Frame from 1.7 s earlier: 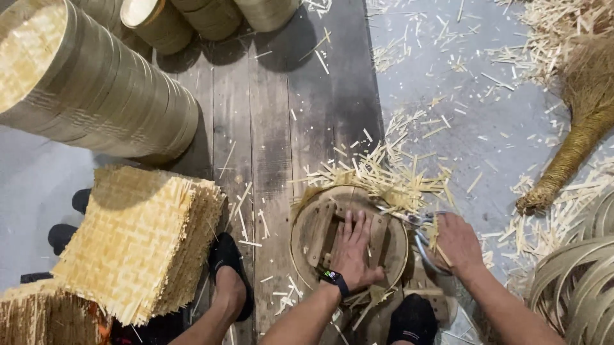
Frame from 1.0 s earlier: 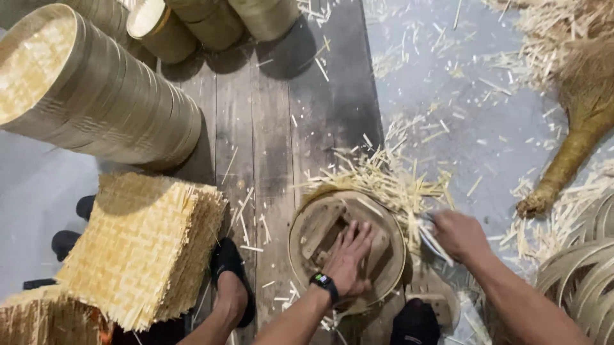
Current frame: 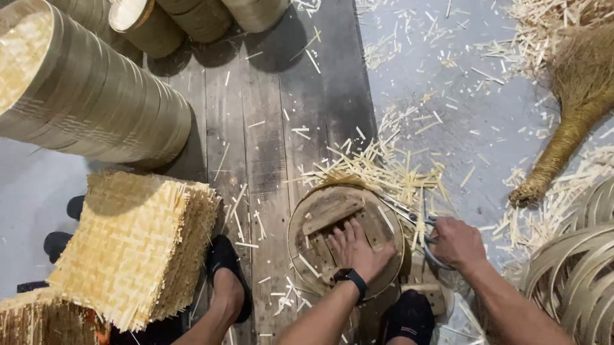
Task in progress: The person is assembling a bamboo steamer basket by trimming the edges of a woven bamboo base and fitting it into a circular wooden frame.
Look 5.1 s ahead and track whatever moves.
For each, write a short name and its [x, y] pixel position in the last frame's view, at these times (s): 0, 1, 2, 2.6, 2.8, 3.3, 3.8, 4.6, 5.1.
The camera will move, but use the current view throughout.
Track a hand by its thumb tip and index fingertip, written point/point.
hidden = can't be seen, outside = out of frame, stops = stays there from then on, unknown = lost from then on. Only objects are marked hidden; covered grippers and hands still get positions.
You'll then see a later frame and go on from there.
large metal scissors: [416, 220] [419, 221] [417, 226] [462, 211] [448, 198] stops
round wooden mold: [345, 241] [348, 244] [349, 249] [353, 251] [356, 255] [355, 252] [351, 254] [338, 234] [378, 240]
round woven bamboo tray: [345, 242] [347, 246] [349, 251] [356, 249] [360, 251] [358, 249] [350, 254] [330, 236] [350, 215]
left hand: [394, 247]/[350, 220] [379, 287]/[363, 234] [342, 302]/[364, 260] [356, 200]/[356, 194] [372, 194]/[370, 196] [354, 189]/[352, 193] [304, 216]/[300, 219] [304, 267]/[302, 266] [330, 252]/[314, 221]
right hand: [430, 240]/[438, 235] [420, 232]/[435, 219] [422, 232]/[428, 211] [459, 234]/[483, 227] [414, 238]/[421, 231] [402, 245]/[405, 245] [403, 264]/[402, 261] [376, 245]/[389, 230] [411, 224]/[387, 212]

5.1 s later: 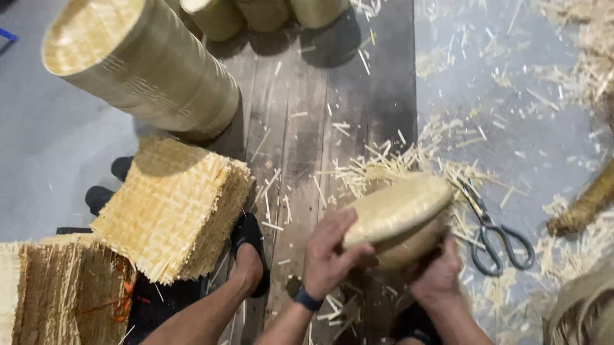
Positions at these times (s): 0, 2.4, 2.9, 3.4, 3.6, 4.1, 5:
round wooden mold: [408, 244] [347, 202] stops
round woven bamboo tray: [395, 213] [71, 8] [54, 11] [54, 11] [54, 11] [54, 11] hidden
square woven bamboo mat: [163, 207] [163, 207] [156, 189] [135, 167] [308, 185] [358, 215] [348, 201]
left hand: [362, 247]/[350, 215] [118, 61]/[123, 50] [216, 209]/[196, 193] [189, 166]/[188, 175] [317, 256]/[325, 239] [306, 218]/[293, 222] [314, 226]/[310, 228]

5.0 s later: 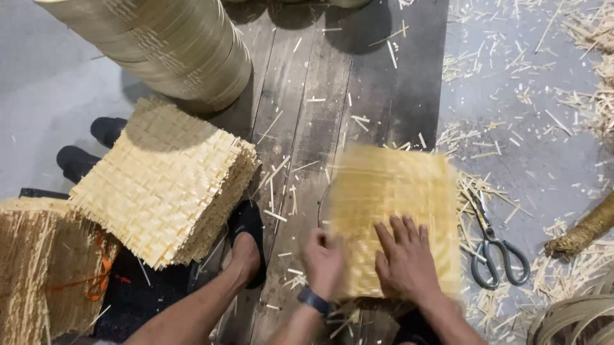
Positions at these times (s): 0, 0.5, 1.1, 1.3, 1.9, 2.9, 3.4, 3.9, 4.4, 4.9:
square woven bamboo mat: [395, 222] [378, 220] [427, 235] [388, 215] [387, 212] [378, 214] [388, 229] stops
thin bamboo hoop: hidden hidden hidden hidden hidden outside outside outside [547, 280] [471, 200]
left hand: [336, 236]/[331, 238] [322, 222]/[298, 212] [391, 284]/[391, 283] [337, 224]/[340, 230] [373, 278]/[357, 288] [348, 252]/[351, 258] [376, 270]/[374, 274] [433, 279]/[429, 268] [404, 184]/[422, 190] [352, 178]/[368, 185]
right hand: [379, 254]/[379, 219] [393, 245]/[383, 217] [392, 254]/[391, 235] [393, 252]/[382, 223] [394, 247]/[384, 219] outside unknown

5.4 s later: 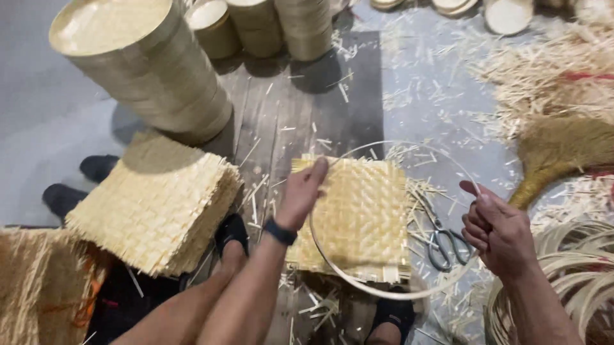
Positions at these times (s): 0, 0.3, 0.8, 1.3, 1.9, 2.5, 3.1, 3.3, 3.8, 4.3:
square woven bamboo mat: [349, 218] [349, 218] [349, 218] [349, 218] [349, 218] [349, 218] [349, 218] [349, 218] [349, 218] [349, 205]
thin bamboo hoop: [395, 218] [380, 234] [392, 252] [358, 177] [347, 186] [340, 219] [343, 222] [342, 229] [342, 228] [349, 216]
left hand: [329, 174]/[333, 177] [335, 188]/[342, 205] [328, 199]/[329, 219] [279, 173]/[284, 184] [271, 180]/[278, 173] [284, 215]/[283, 212] [288, 223]/[286, 221] [288, 223]/[285, 220] [300, 207]/[292, 196] [341, 167]/[341, 163]
right hand: [479, 199]/[459, 192] [377, 200]/[384, 164] [378, 195]/[396, 201] [443, 176]/[440, 161] [412, 189]/[416, 174] [389, 221]/[396, 218] [391, 222]/[397, 219] [392, 225]/[397, 224] [360, 242]/[371, 224] [328, 247]/[331, 221]

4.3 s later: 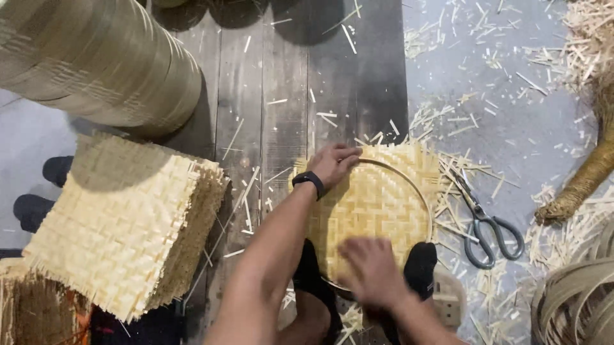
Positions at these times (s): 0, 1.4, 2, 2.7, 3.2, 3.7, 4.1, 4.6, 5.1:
large metal scissors: [480, 215] [480, 215] [480, 215] [480, 215] [466, 218] [463, 251] [428, 228] [433, 219] [438, 220]
round wooden mold: hidden hidden hidden [382, 235] [370, 248] [358, 227] [359, 232] [359, 238] [361, 240]
square woven bamboo mat: [369, 216] [356, 228] [353, 234] [385, 242] [373, 253] [361, 232] [362, 236] [362, 243] [363, 244]
thin bamboo hoop: [369, 225] [356, 230] [353, 237] [385, 242] [373, 253] [361, 232] [362, 236] [362, 243] [363, 244]
left hand: [358, 156]/[358, 147] [321, 165]/[317, 178] [271, 205]/[270, 205] [264, 195]/[293, 191] [386, 213]/[333, 202] [392, 245]/[386, 207] [394, 248]/[385, 207] [389, 261]/[388, 216] [372, 281]/[395, 241]
right hand: [345, 263]/[347, 230] [406, 176]/[401, 186] [472, 249]/[475, 252] [471, 214]/[449, 230] [467, 247]/[487, 237] [453, 277]/[465, 267] [435, 244]/[449, 241] [440, 233]/[453, 227] [444, 235]/[458, 230]

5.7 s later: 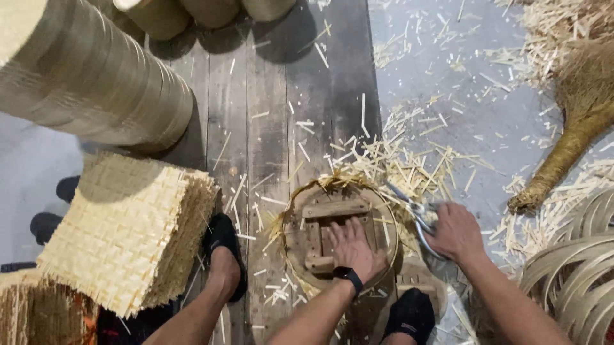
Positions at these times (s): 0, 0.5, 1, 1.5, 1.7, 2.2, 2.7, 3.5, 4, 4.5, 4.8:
large metal scissors: [418, 211] [411, 211] [414, 214] [422, 219] [425, 227] [418, 211] [409, 206] [423, 217] [421, 216] [418, 220] [425, 220]
round wooden mold: [341, 238] [349, 239] [349, 241] [349, 242] [348, 246] [348, 240] stops
square woven bamboo mat: [341, 239] [350, 240] stops
thin bamboo hoop: [341, 239] [350, 240] stops
left hand: [388, 251]/[350, 217] [385, 271]/[363, 225] [373, 283]/[366, 234] [353, 270]/[367, 243] [381, 250]/[341, 211] [382, 258]/[356, 207] [374, 273]/[368, 219] [384, 241]/[343, 217] [385, 267]/[357, 221] [374, 282]/[362, 231] [354, 269]/[364, 237]
right hand: [419, 225]/[438, 212] [416, 229]/[436, 217] [421, 224]/[436, 215] [427, 226]/[442, 222] [420, 231]/[441, 222] [419, 223]/[439, 219] [413, 218]/[431, 211] [426, 229]/[438, 217] [426, 229]/[439, 216] [417, 227]/[434, 214] [429, 235]/[443, 225]

